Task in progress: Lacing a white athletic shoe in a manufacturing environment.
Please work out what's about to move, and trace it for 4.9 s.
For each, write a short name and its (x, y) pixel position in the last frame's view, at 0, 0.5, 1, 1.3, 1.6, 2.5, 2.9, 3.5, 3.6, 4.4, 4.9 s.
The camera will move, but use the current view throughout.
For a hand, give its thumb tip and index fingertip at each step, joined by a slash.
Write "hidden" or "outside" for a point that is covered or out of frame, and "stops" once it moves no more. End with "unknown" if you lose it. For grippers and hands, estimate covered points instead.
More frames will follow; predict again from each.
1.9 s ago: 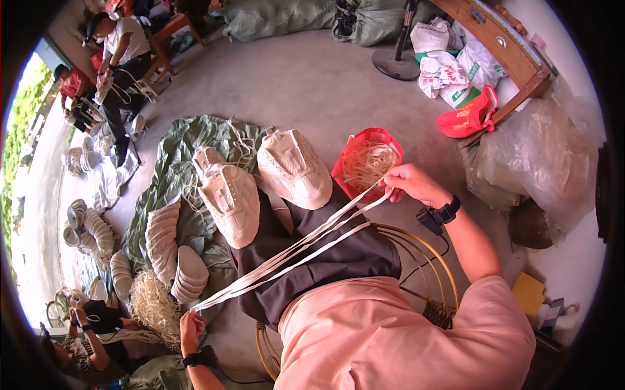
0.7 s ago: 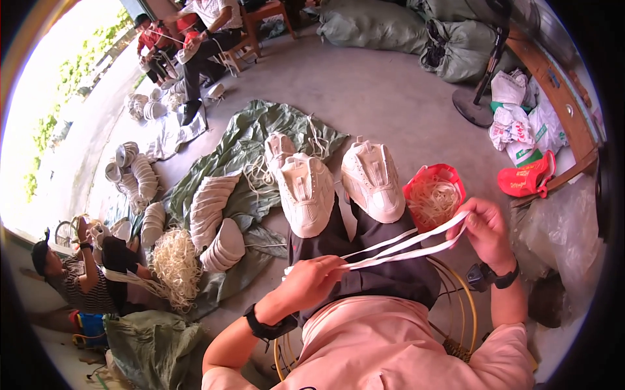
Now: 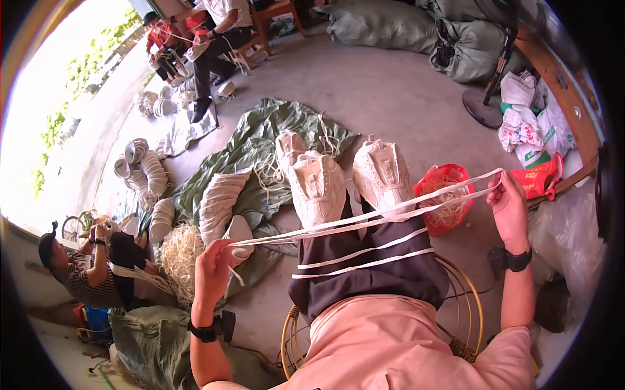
white flat shoelace: (366, 220) (348, 235) (383, 232) (398, 227) (397, 235) (385, 241) (397, 239) (429, 212) (435, 209) (472, 200) (474, 198)
left hand: (232, 248)/(237, 243) (230, 243)/(235, 235) (339, 252)/(351, 242) (390, 254)/(395, 245) (385, 263)/(387, 255) (340, 262)/(339, 257) (376, 259)/(377, 251) (397, 245)/(400, 237) (401, 242)/(405, 234) (430, 230)/(426, 223) (427, 218)/(422, 214)
right hand: (510, 171)/(502, 172) (471, 193)/(465, 199) (447, 203)/(438, 191) (408, 252)/(391, 229) (413, 250)/(412, 250) (429, 209)/(432, 219) (412, 233)/(399, 218) (409, 244)/(410, 249) (412, 245)/(413, 249) (445, 231)/(439, 234) (445, 225)/(438, 229)

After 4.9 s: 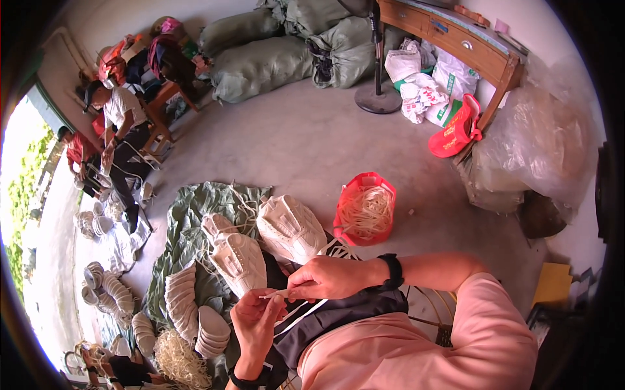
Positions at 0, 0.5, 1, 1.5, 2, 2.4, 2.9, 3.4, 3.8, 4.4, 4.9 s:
white flat shoelace: (330, 251) (332, 247) (337, 248) (292, 280) (268, 300) (259, 314) (258, 315) (260, 314) (263, 319) (261, 321) (256, 318)
left hand: (281, 295)/(280, 290) (280, 291)/(282, 295) (282, 289)/(285, 299) (275, 311)/(272, 303) (254, 316)/(259, 314) (247, 318)/(253, 314) (252, 319)/(254, 315) (251, 319)/(259, 314) (254, 319)/(262, 308) (241, 317)/(247, 299) (231, 314)/(237, 297)
right hand: (293, 298)/(300, 297) (290, 289)/(286, 286) (295, 298)/(288, 294) (279, 307)/(274, 306) (269, 322)/(269, 321) (266, 322)/(263, 318) (267, 322)/(263, 318) (269, 323)/(271, 320) (269, 323)/(271, 319) (270, 327)/(271, 325) (266, 319)/(267, 318)

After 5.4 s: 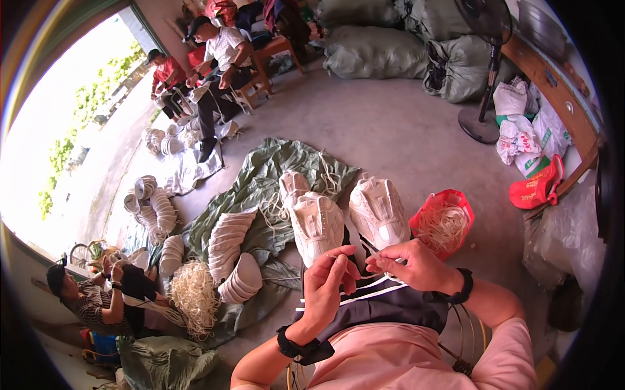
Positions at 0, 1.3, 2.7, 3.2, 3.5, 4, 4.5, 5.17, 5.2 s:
white flat shoelace: (373, 261) (381, 268) (376, 267) (370, 262) (365, 262) (362, 267) (353, 271) (352, 283) (351, 283)
left hand: (345, 256)/(355, 245) (371, 252)/(374, 255) (361, 259)/(370, 256) (350, 257)/(361, 251) (350, 254)/(361, 255) (355, 254)/(367, 261) (348, 249)/(361, 245) (342, 248)/(359, 244) (342, 248)/(359, 244)

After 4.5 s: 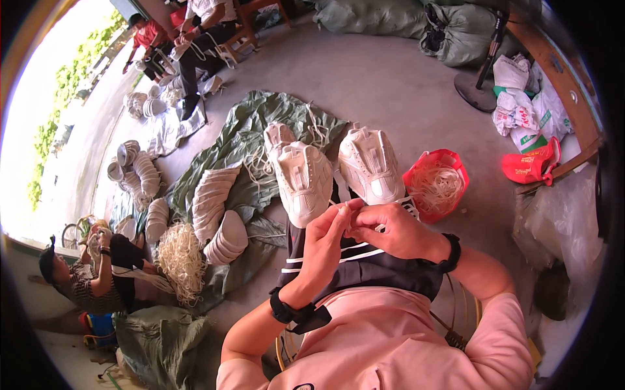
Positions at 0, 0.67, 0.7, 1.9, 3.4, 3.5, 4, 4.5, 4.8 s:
white flat shoelace: (353, 234) (352, 249) (351, 249) (337, 225) stops
left hand: (348, 206)/(362, 202) (341, 204)/(360, 200) (341, 204)/(361, 200) (330, 194)/(349, 191) (321, 190)/(340, 186) stops
right hand: (356, 233)/(356, 231) (348, 230)/(347, 232) (347, 229)/(347, 232) (344, 232)/(341, 236) (340, 230)/(341, 235) stops

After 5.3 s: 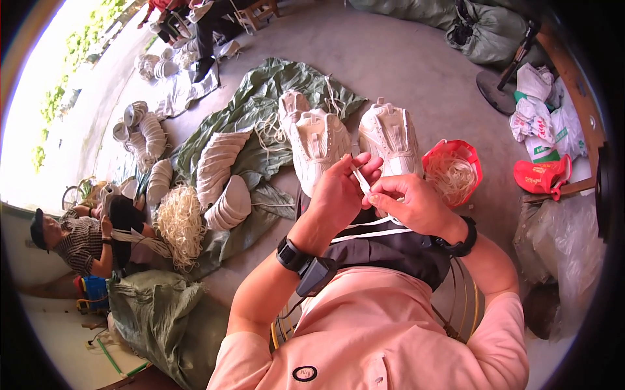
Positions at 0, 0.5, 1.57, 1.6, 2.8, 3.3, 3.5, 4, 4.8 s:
white flat shoelace: (366, 189) (374, 189) (382, 197) (382, 196) (385, 203) (390, 207) (389, 187) (382, 173) (394, 211)
left hand: (352, 154)/(372, 155) (335, 164)/(351, 159) (329, 160)/(345, 153) (330, 159)/(346, 152) (322, 113)/(339, 98) (322, 109)/(343, 98) (290, 114)/(310, 105) (265, 139)/(275, 132) (386, 165)/(390, 163)
right hand: (376, 196)/(375, 204) (389, 195)/(385, 203) (397, 208)/(393, 207) (397, 209)/(393, 208) (395, 229)/(395, 230) (398, 228)/(398, 227) (406, 203)/(401, 204) (413, 173)/(403, 180) (398, 179)/(390, 182)

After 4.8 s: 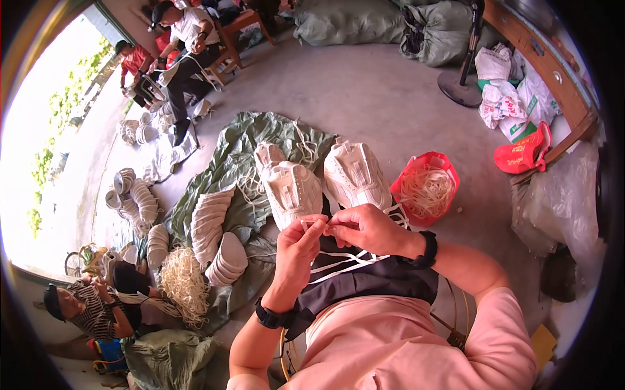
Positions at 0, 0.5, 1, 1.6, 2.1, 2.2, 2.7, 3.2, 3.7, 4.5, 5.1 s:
white flat shoelace: (337, 255) (347, 253) (354, 248) (329, 208) (321, 215) (328, 223) (325, 261) (327, 255) (320, 261) (324, 260) (327, 260)
left hand: (321, 220)/(327, 215) (314, 216)/(321, 212) (286, 204)/(294, 198) (202, 207)/(209, 194) (221, 213)/(229, 203) (260, 217)/(268, 210) (309, 223)/(315, 217) (268, 210)/(278, 208) (261, 187)/(260, 178) (286, 171)/(288, 162) (265, 157)/(267, 164)
right hand: (334, 229)/(331, 231) (340, 221)/(341, 222) (350, 208)/(351, 215) (369, 206)/(371, 212) (365, 208)/(361, 204) (356, 209)/(348, 197) (319, 229)/(321, 235) (315, 205)/(312, 213) (294, 223)/(293, 224) (305, 223)/(303, 222) (310, 222)/(306, 221)

